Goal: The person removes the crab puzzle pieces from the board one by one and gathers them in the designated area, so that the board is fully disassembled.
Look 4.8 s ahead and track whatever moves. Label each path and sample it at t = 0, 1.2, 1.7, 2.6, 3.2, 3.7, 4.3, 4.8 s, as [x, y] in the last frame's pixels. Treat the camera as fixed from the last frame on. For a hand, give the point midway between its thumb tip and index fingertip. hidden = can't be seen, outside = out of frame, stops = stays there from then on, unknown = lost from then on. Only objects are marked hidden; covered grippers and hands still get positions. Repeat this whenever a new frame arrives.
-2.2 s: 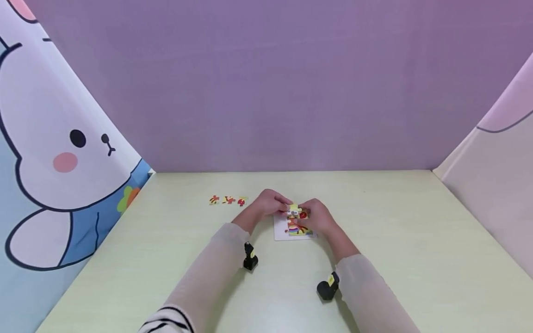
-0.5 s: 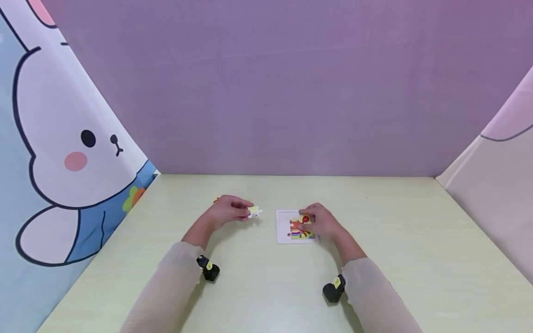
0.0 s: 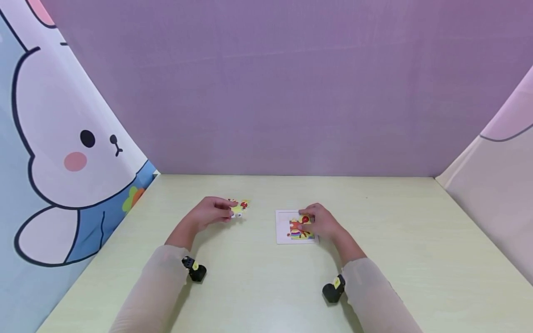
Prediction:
yellow and white puzzle piece: [237, 212] [211, 213] stops
left hand: [232, 211] [208, 213] [211, 208] [234, 205] [257, 210] [280, 220] [291, 227] [293, 226]

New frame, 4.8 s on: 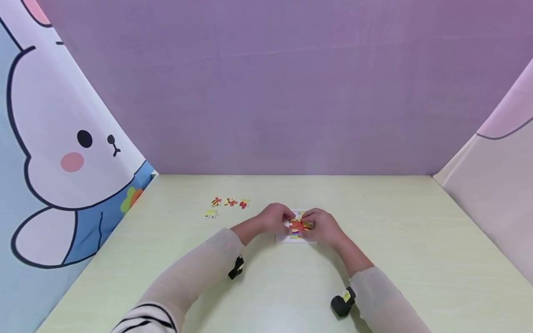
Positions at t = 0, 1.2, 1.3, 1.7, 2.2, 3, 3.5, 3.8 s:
orange puzzle piece: [296, 225] [296, 225] [296, 225] [297, 225] [297, 224] [283, 220] [272, 218] [266, 220]
left hand: [292, 225] [292, 226] [292, 225] [293, 225] [294, 225] [280, 217] [269, 215] [263, 217]

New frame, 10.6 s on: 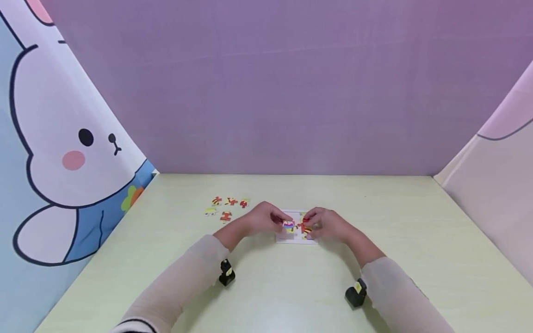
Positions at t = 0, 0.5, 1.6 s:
purple striped puzzle piece: [289, 227] [280, 225] [250, 217]
left hand: [287, 228] [278, 226] [247, 219]

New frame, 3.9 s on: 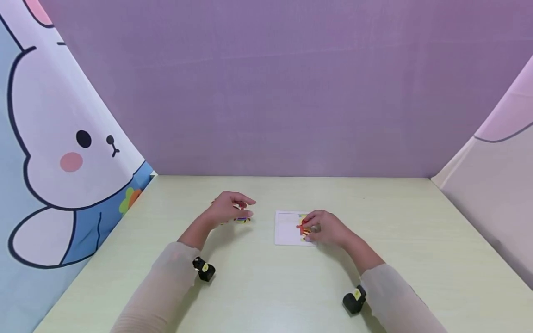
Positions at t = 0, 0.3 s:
left hand: [252, 209] [263, 210]

